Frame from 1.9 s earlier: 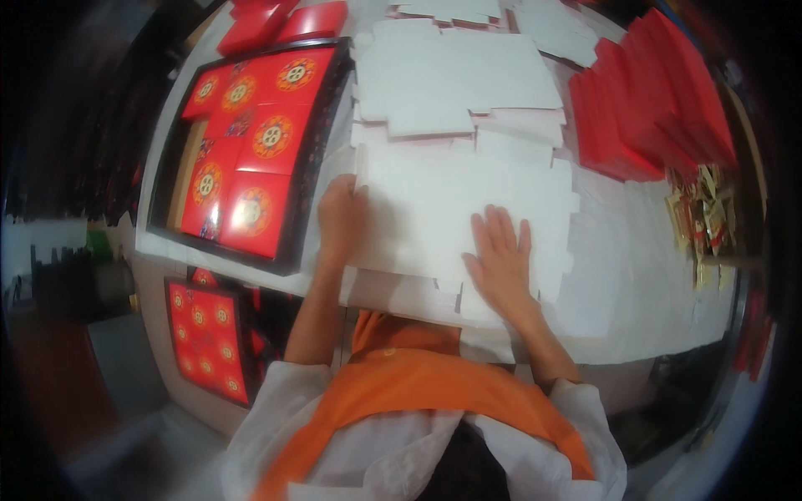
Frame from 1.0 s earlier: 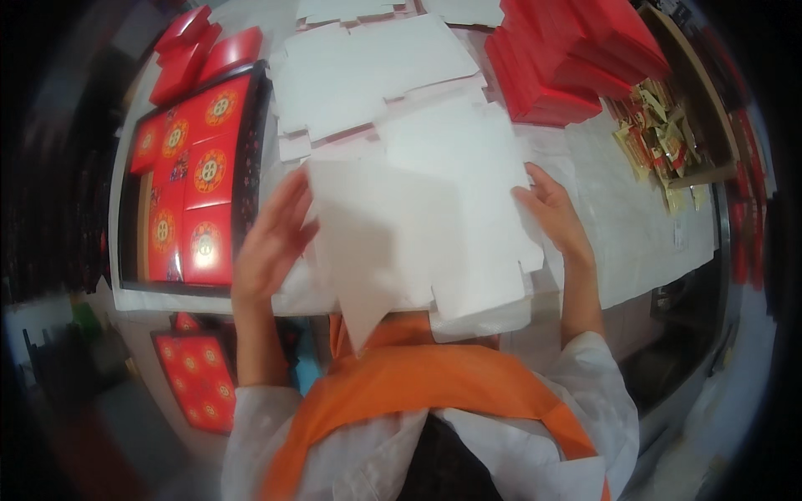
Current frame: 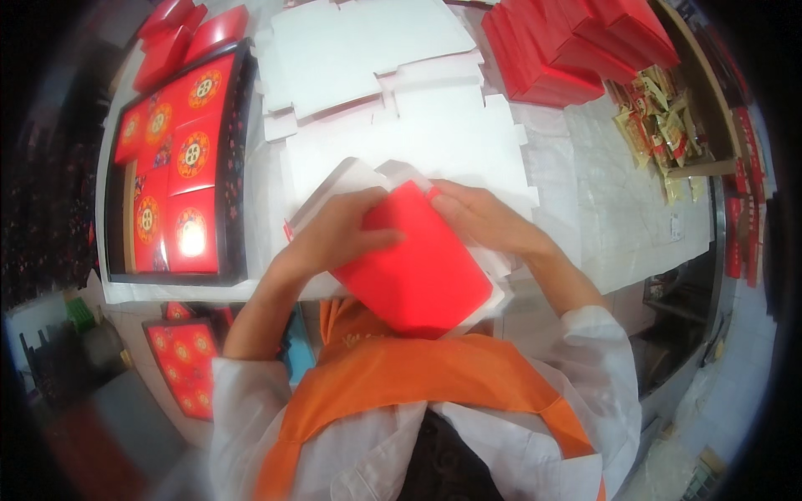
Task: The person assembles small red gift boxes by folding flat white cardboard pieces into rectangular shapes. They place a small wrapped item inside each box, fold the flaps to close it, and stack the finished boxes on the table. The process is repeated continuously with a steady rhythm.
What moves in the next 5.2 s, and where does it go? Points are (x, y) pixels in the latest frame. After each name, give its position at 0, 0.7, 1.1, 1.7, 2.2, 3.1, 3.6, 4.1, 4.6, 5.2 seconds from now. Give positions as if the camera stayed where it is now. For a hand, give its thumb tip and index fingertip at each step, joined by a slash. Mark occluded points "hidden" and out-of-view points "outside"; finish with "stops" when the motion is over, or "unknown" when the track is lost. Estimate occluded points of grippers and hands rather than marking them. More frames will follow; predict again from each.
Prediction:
red gift box folded from a white-backed cardboard blank: (411, 259) (409, 257) (406, 262) (382, 191) (366, 92) (334, 118) (335, 124) (337, 121) (346, 116) (408, 247)
left hand: (395, 233)/(383, 211) (397, 221)/(390, 212) (399, 224)/(397, 212) (365, 136)/(356, 116) (396, 193)/(386, 167) (394, 188)/(378, 161) (392, 191)/(387, 175) (389, 197)/(388, 178) (388, 183)/(384, 158) (325, 253)/(311, 216)
right hand: (441, 197)/(419, 193) (436, 214)/(420, 188) (436, 228)/(417, 195) (450, 211)/(441, 158) (418, 161)/(435, 118) (426, 164)/(414, 136) (425, 169)/(410, 146) (402, 188)/(413, 140) (419, 193)/(422, 136) (458, 213)/(475, 155)

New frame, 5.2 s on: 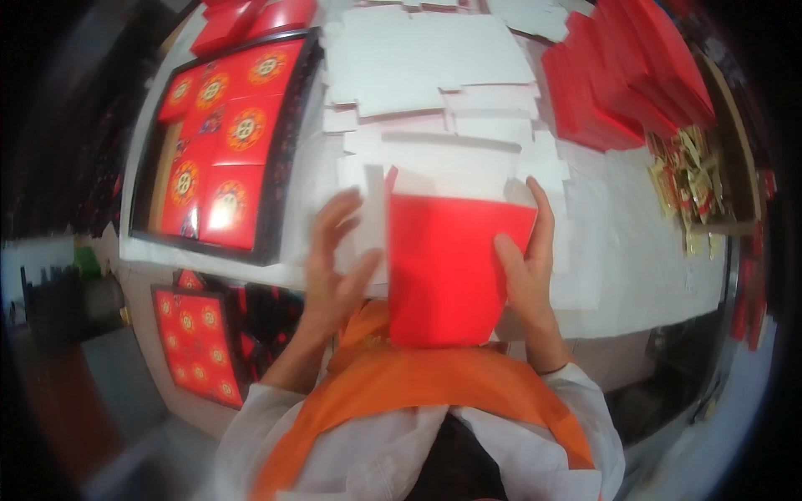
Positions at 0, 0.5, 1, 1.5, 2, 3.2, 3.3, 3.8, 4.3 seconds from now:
red gift box folded from a white-backed cardboard blank: (451, 261) (435, 286) (440, 278) (443, 286) (439, 281) (424, 189) (422, 188) (413, 194) (418, 196)
left hand: (371, 253)/(364, 214) (402, 226)/(403, 224) (429, 214)/(422, 199) (419, 221)/(421, 217) (425, 243)/(421, 201) (362, 176)/(342, 151) (363, 177)/(344, 152) (352, 183)/(333, 159) (361, 186)/(338, 157)
right hand: (504, 237)/(527, 186) (502, 222)/(490, 222) (502, 207)/(495, 202) (501, 209)/(491, 215) (471, 219)/(464, 214) (675, 222)/(680, 217) (671, 223)/(680, 214) (662, 187)/(670, 180) (624, 211)/(612, 197)

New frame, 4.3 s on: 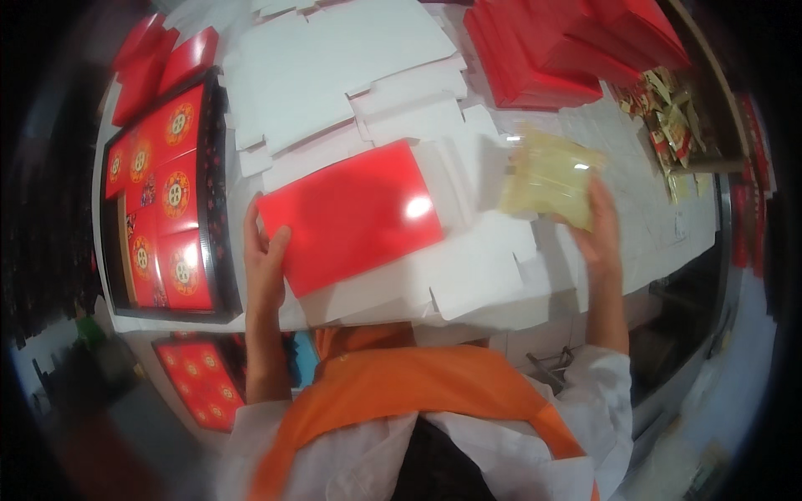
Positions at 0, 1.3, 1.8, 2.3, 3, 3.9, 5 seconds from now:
red gift box folded from a white-backed cardboard blank: (351, 215) (398, 305) (390, 306) (391, 307) (393, 303) (387, 305) outside
left hand: (287, 225)/(264, 196) (352, 305)/(335, 260) (339, 278)/(310, 267) (334, 268)/(335, 262) (330, 269)/(336, 258) (325, 277)/(320, 255) (301, 265)/(272, 245)
right hand: (591, 179)/(574, 163) (427, 258)/(424, 260) (423, 261)/(434, 245) (420, 252)/(413, 251) (422, 248)/(412, 249) (411, 266)/(407, 251) (695, 114)/(693, 88)

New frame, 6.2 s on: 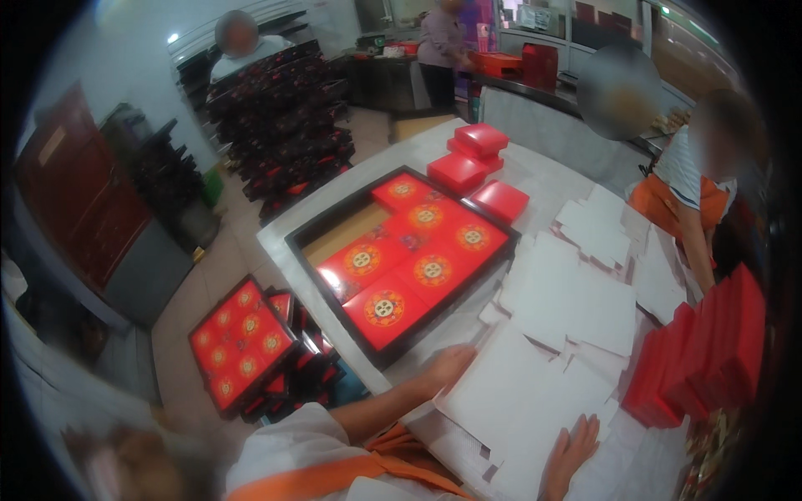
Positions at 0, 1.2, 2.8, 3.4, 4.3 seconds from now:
left hand: (474, 353)/(481, 358) (461, 342)/(466, 348) (467, 341)/(475, 344) (466, 342)/(477, 342) (519, 421)/(527, 406)
right hand: (566, 436)/(584, 420) (609, 439)/(608, 439) (596, 417)/(592, 422) (597, 415)/(592, 419) (604, 411)/(600, 406)

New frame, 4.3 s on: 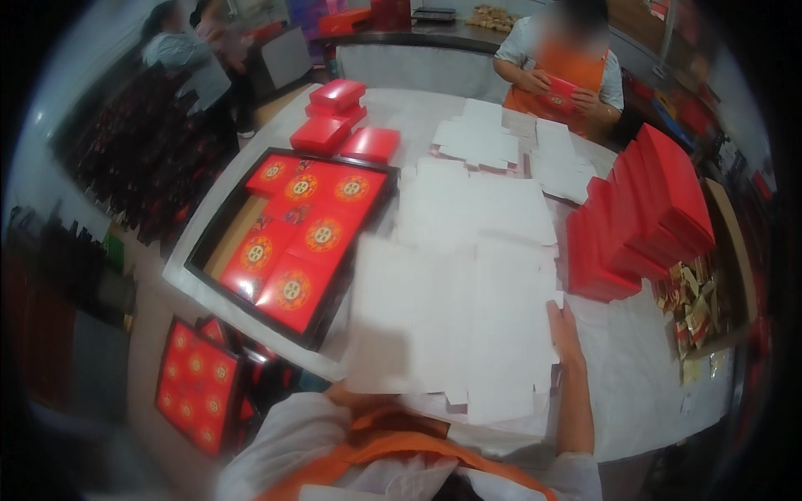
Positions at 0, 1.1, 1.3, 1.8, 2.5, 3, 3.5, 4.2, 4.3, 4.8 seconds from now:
red gift box folded from a white-backed cardboard blank: (451, 326) (450, 349) (475, 349) (458, 399) (456, 402) (457, 399) (455, 399) (455, 379) (447, 364) (502, 262)
left hand: (471, 344)/(474, 327) (435, 297)/(432, 290) (444, 312)/(428, 309) (432, 374)/(424, 366) (454, 374)/(457, 364) (458, 368)/(459, 361) (459, 369)/(462, 364) (454, 345)/(453, 338) (457, 329)/(454, 320) (484, 344)/(489, 324)
right hand: (553, 304)/(547, 301) (532, 294)/(528, 293) (525, 307)/(517, 306) (486, 361)/(469, 354) (481, 365)/(463, 356) (486, 377)/(473, 357) (483, 379)/(473, 351) (487, 387)/(487, 343) (486, 389)/(489, 343) (515, 303)/(535, 276)

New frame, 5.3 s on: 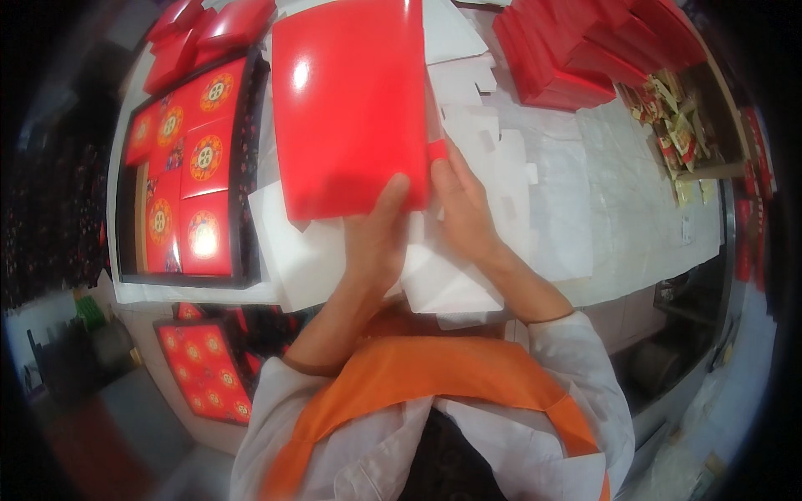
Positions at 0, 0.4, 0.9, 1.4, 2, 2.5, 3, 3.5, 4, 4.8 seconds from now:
red gift box folded from a white-backed cardboard blank: (351, 106) (356, 112) (346, 116) (434, 171) (419, 283) (418, 277) (419, 276) (416, 280) (379, 195) (366, 174)
left hand: (404, 180)/(382, 153) (416, 199)/(407, 171) (396, 183)/(382, 152) (439, 281)/(444, 271) (370, 242)/(364, 222) (381, 223)/(361, 208) (381, 223)/(386, 214) (374, 225)/(371, 231) (316, 165)/(298, 121) (307, 193)/(275, 168)
right hand: (439, 161)/(429, 128) (430, 168)/(430, 129) (416, 202)/(425, 139) (493, 135)/(522, 89) (470, 226)/(454, 203) (468, 208)/(471, 193) (468, 204)/(459, 203) (457, 217)/(448, 221) (562, 140)/(555, 129) (679, 181)/(677, 177)

